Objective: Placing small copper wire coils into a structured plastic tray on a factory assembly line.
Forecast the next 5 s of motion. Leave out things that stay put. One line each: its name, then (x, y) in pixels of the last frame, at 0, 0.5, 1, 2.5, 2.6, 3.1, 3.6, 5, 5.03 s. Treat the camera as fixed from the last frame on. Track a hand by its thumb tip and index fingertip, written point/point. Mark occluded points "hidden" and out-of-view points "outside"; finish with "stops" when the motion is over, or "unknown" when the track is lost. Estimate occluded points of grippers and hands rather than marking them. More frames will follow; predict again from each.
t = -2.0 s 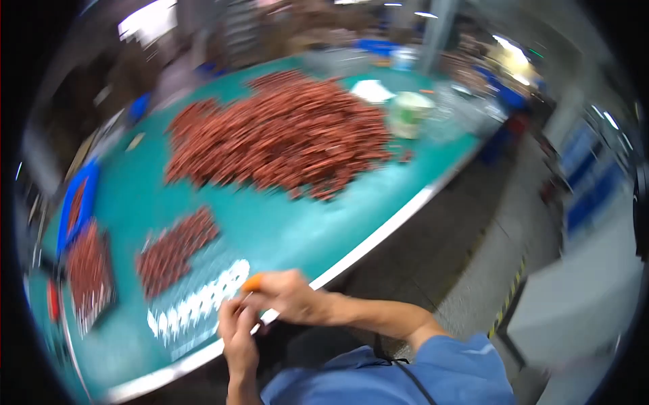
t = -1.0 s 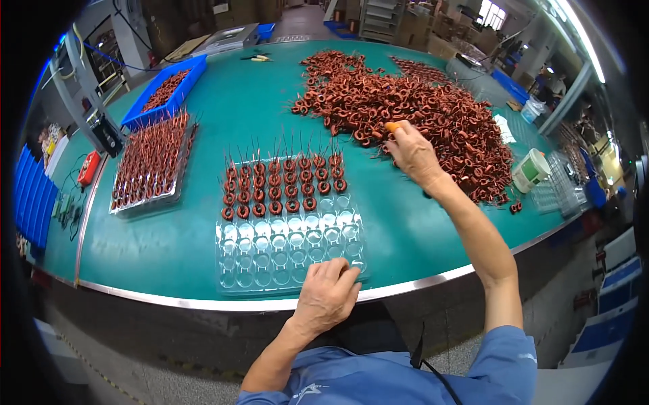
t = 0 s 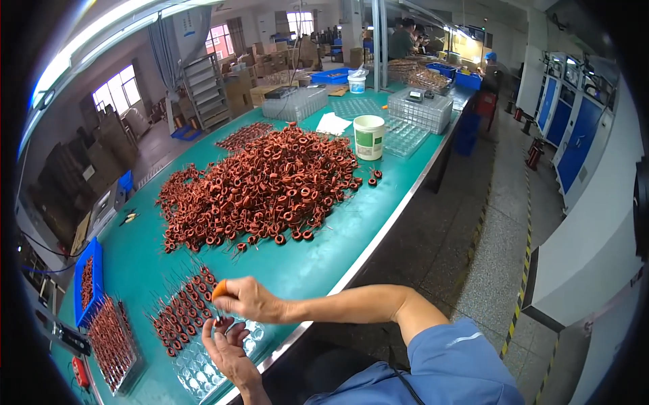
copper wire ring coil: (221, 324) (238, 348) hidden (244, 328) (247, 333) (244, 343) (235, 344) (243, 350) (243, 351)
left hand: (214, 334)/(213, 321) (223, 348)/(234, 341) (219, 336)/(228, 330) (253, 329)/(242, 316) (252, 333)/(245, 321) (245, 343)/(243, 333) (237, 339)/(235, 334) (251, 354)/(246, 344) (251, 353)/(241, 344)
right hand: (217, 301)/(218, 299) (227, 330)/(229, 327) (241, 342)/(240, 336) (258, 300)/(258, 313) (258, 305)/(255, 309) (248, 317)/(248, 325) (250, 324)/(252, 330) (253, 339)/(261, 341) (252, 339)/(259, 339)

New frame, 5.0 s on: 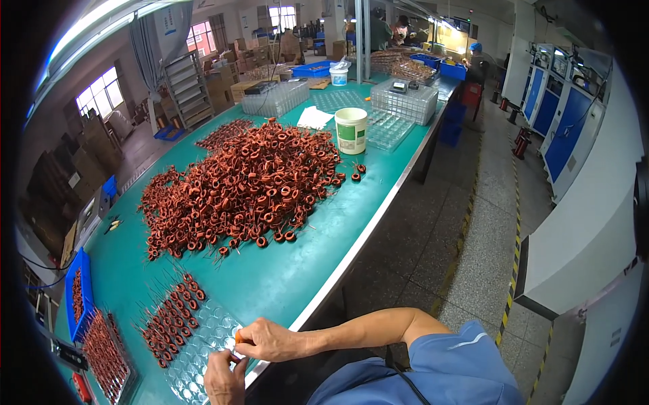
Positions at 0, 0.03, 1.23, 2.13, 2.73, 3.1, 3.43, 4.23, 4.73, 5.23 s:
copper wire ring coil: (231, 359) (231, 360) (231, 365) (232, 364) (229, 374) (234, 357) (235, 368) (247, 363) (204, 316) (201, 314)
left hand: (240, 363)/(233, 353) (239, 361)/(229, 353) (234, 361)/(232, 355) (241, 363)/(230, 353) (239, 365)/(230, 358) (243, 356)/(233, 347) (243, 364)/(236, 359) (258, 362)/(243, 347) (248, 354)/(231, 347) (252, 354)/(244, 350)
right hand: (240, 348)/(248, 349) (238, 348)/(246, 347) (236, 356)/(234, 351) (238, 359)/(241, 351) (247, 349)/(245, 345) (253, 326)/(251, 325) (244, 357)/(241, 345) (250, 347)/(238, 336) (206, 302)/(203, 301) (205, 269)/(202, 259)

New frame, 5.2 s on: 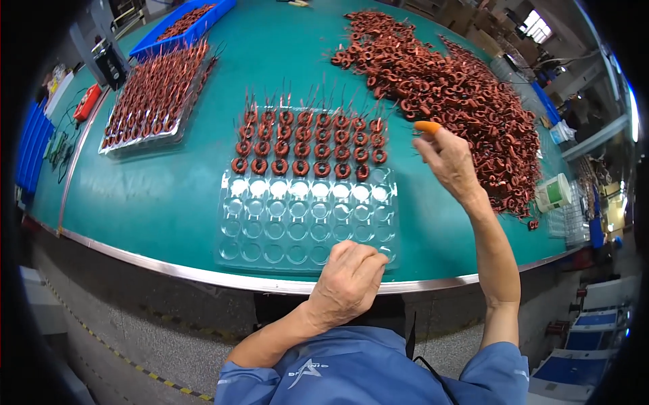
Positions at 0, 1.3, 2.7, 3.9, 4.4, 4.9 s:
copper wire ring coil: hidden hidden (359, 237) (364, 251) (358, 240) (354, 241)
left hand: (381, 268)/(385, 260) (360, 257)/(364, 247) (372, 245)/(350, 206) (354, 241)/(362, 229) (342, 227)/(353, 220) (358, 240)/(358, 233)
right hand: (418, 144)/(421, 133) (416, 153)/(420, 150) (379, 230)/(378, 221) (391, 265)/(399, 245) (392, 222)/(374, 227) (392, 234)/(381, 230)

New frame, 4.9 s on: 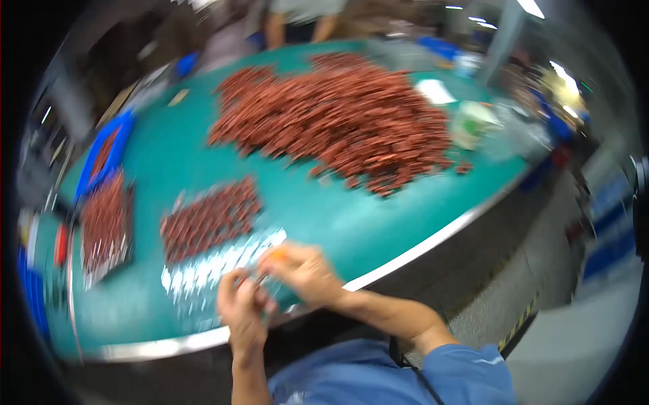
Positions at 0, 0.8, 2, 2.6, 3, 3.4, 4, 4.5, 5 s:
copper wire ring coil: (244, 282) (256, 288) hidden hidden hidden hidden (276, 302) (274, 299) (286, 296)
left hand: (248, 280)/(249, 275) (263, 296)/(257, 273) (267, 289)/(280, 284) (281, 288)/(277, 276) (296, 291)/(289, 279) (313, 306)/(301, 294) (276, 306)/(279, 291) (280, 301)/(276, 282) (291, 295)/(292, 281)
right hand: (267, 265)/(262, 265) (284, 283)/(282, 278) (294, 274)/(289, 272) (314, 252)/(307, 251) (302, 258)/(303, 265) (318, 274)/(322, 278) (287, 296)/(278, 268) (287, 296)/(284, 290) (329, 268)/(318, 255)

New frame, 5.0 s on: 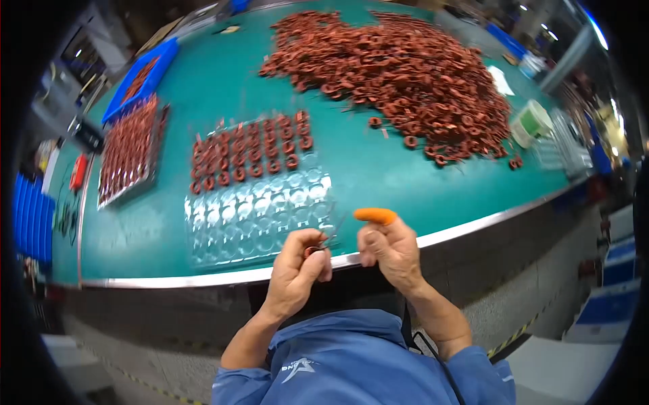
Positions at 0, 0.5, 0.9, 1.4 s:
copper wire ring coil: (313, 252) (306, 259) (298, 173) (290, 165)
left hand: (320, 252)/(323, 237) (312, 260)/(311, 244) (300, 245)/(287, 222) (295, 243)/(291, 229)
right hand: (366, 229)/(356, 213) (322, 259)/(336, 208) (310, 165)/(309, 159) (355, 120)/(350, 102)

